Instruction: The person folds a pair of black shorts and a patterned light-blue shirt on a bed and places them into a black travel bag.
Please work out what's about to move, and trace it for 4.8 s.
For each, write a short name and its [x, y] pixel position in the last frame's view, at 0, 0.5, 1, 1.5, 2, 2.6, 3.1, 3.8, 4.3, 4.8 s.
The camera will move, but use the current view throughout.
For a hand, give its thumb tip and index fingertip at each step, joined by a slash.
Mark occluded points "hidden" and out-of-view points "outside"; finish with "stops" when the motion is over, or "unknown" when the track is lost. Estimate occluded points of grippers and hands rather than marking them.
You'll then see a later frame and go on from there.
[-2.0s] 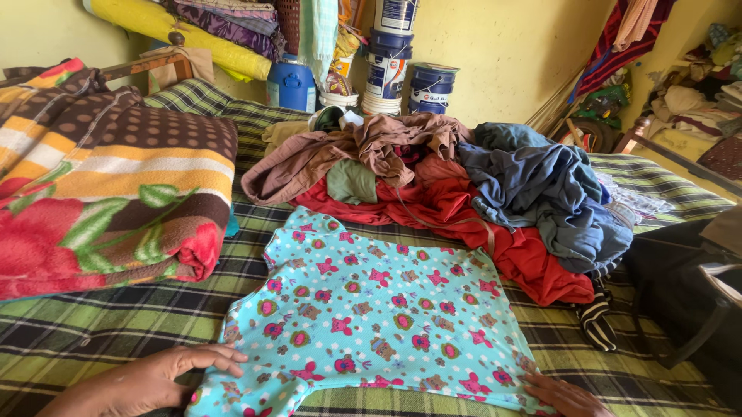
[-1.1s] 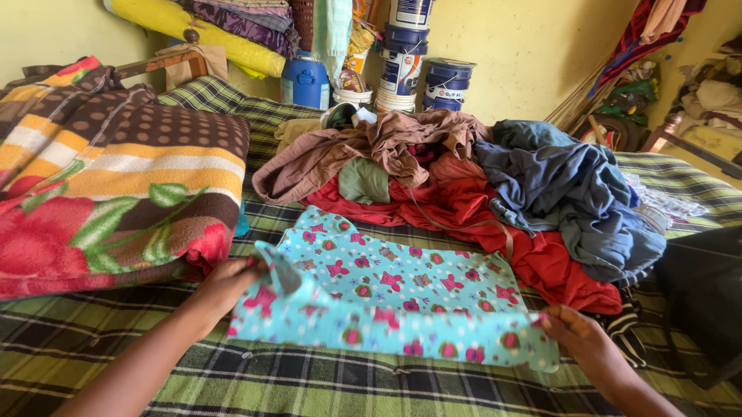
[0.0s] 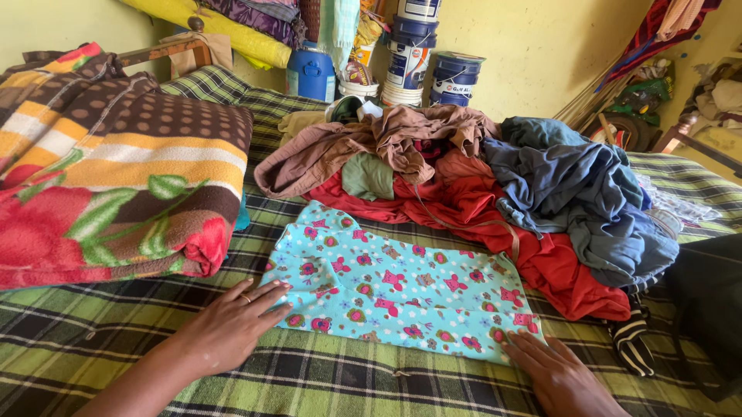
light-blue patterned shirt: [397, 290] [397, 291] [415, 329] [424, 327] [401, 334] [414, 330] [413, 326] [396, 332] [403, 330] [404, 333]
left hand: [253, 330]/[288, 304] [258, 320]/[263, 308] [251, 385]/[273, 367] [364, 371]/[377, 332] [312, 333]/[319, 298] [328, 241]/[317, 219] [323, 226]/[325, 225] [300, 247]/[304, 246] [301, 252]/[305, 249] [298, 254]/[305, 252]
right hand: [537, 378]/[506, 339] [539, 366]/[508, 335] [580, 397]/[548, 369] [409, 374]/[410, 331] [513, 367]/[515, 328] [305, 380]/[297, 329] [303, 384]/[292, 337] [462, 314]/[461, 283] [515, 285]/[499, 268] [550, 303]/[545, 280]

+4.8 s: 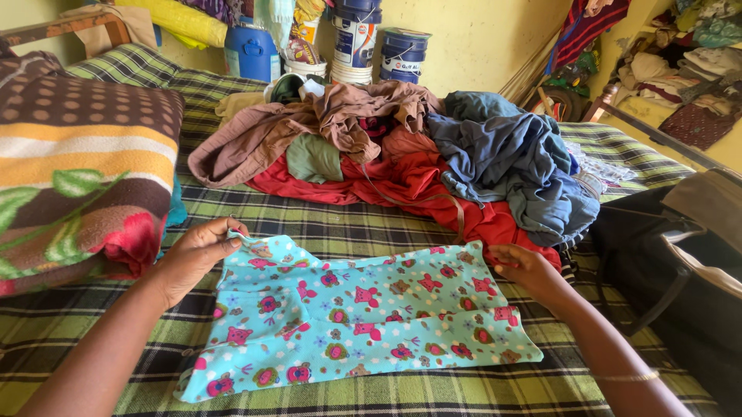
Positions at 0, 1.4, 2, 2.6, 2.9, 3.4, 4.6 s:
light-blue patterned shirt: [359, 313] [371, 333] [377, 333] [376, 332] [374, 330] [371, 331] [367, 332]
left hand: [241, 244]/[249, 241] [256, 318]/[275, 300] [320, 365]/[320, 325] [316, 366]/[322, 319] [292, 326]/[288, 289] [275, 323]/[267, 286] [275, 325]/[267, 290]
right hand: [496, 269]/[492, 248] [521, 305]/[505, 296] [317, 348]/[314, 301] [418, 316]/[426, 283] [458, 311]/[469, 279] [478, 308]/[505, 282] [488, 313]/[504, 299]

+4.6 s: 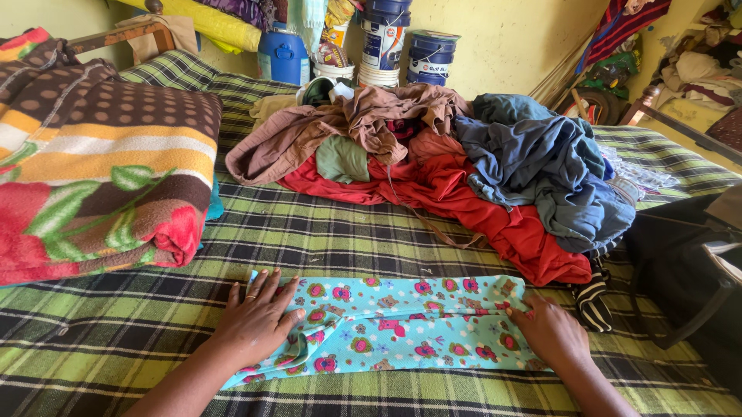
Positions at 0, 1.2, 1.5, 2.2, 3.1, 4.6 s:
light-blue patterned shirt: [388, 324] [395, 325] [394, 325] [398, 322] [361, 319] [333, 318]
left hand: [301, 312]/[294, 279] [300, 312]/[293, 278] [303, 312]/[298, 277] [337, 371]/[349, 320] [299, 284]/[319, 271] [316, 263]/[321, 266]
right hand: [510, 312]/[527, 300] [522, 301]/[516, 303] [519, 301]/[524, 293] [522, 299]/[514, 299] [370, 264]/[362, 243] [359, 259]/[361, 226]

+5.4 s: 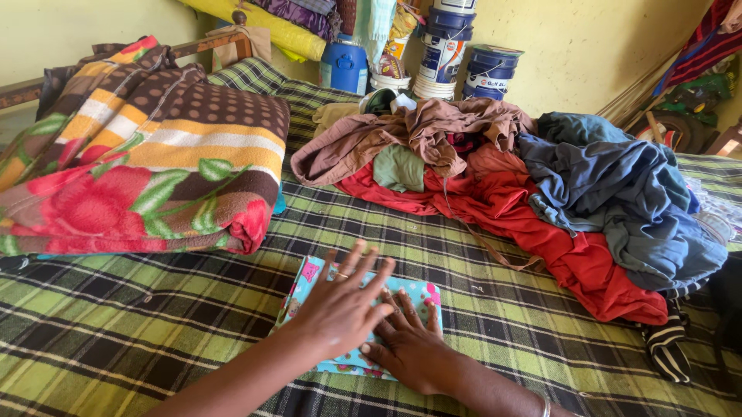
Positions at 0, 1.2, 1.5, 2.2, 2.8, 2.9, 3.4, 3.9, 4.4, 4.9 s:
light-blue patterned shirt: [365, 319] [355, 321] [363, 324] [369, 313] [415, 324] [417, 325] [401, 337] [399, 341] [407, 328] [423, 300]
left hand: [390, 303]/[386, 258] [326, 289]/[316, 259] [353, 362]/[355, 304] [339, 369]/[361, 313] [350, 260]/[353, 250] [362, 261]/[364, 256] [359, 265]/[356, 251] [365, 351]/[356, 354] [353, 408]/[353, 391] [360, 312]/[360, 307]
right hand: [365, 347]/[361, 320] [396, 355]/[412, 310] [396, 368]/[401, 319] [438, 337]/[415, 314] [487, 282]/[485, 267] [471, 283]/[472, 276] [423, 318]/[422, 292] [374, 331]/[366, 318] [423, 253]/[412, 256] [462, 227]/[449, 230]

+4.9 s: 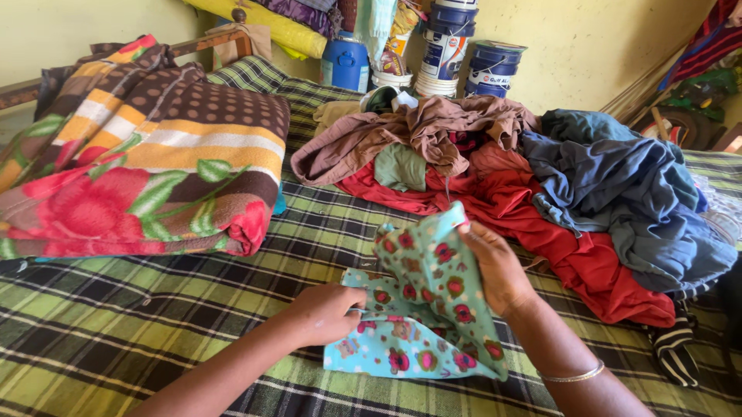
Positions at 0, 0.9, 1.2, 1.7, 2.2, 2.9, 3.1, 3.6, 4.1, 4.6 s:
light-blue patterned shirt: [423, 307] [478, 345] [472, 342] [452, 337] [488, 343] [496, 351] [499, 347] [480, 351] [485, 348] [416, 324]
left hand: [358, 319]/[358, 314] [360, 312]/[343, 262] [361, 309]/[359, 268] [326, 294]/[328, 265] [378, 291]/[382, 249] [419, 322]/[414, 284] [425, 342]/[422, 299] [402, 304]/[393, 276] [397, 318]/[381, 268] [335, 275]/[348, 249]
right hand: [463, 231]/[449, 234] [699, 413]/[716, 398] [608, 367]/[607, 331] [473, 360]/[476, 315] [407, 361]/[414, 318] [434, 378]/[437, 325] [458, 336]/[464, 288] [507, 306]/[520, 268] [514, 341]/[528, 307] [487, 362]/[494, 318]

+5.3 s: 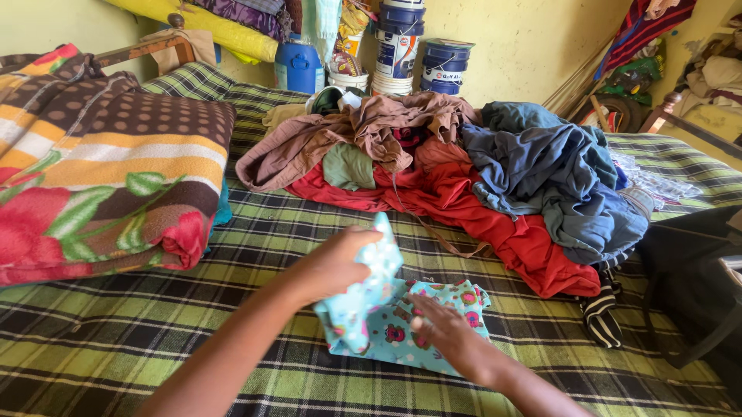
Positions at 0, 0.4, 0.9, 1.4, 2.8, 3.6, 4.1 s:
light-blue patterned shirt: [394, 313] [421, 332] [438, 325] [434, 321] [433, 319] [439, 317] [443, 299]
left hand: [361, 272]/[377, 241] [446, 299]/[471, 248] [449, 325]/[457, 258] [446, 366]/[476, 326] [482, 410]/[495, 359] [481, 365]/[493, 342] [435, 267]/[450, 248]
right hand: [417, 323]/[413, 295] [459, 275]/[419, 283] [466, 298]/[451, 278] [481, 314]/[468, 291] [448, 320]/[431, 294] [490, 310]/[468, 284] [484, 301]/[483, 263]

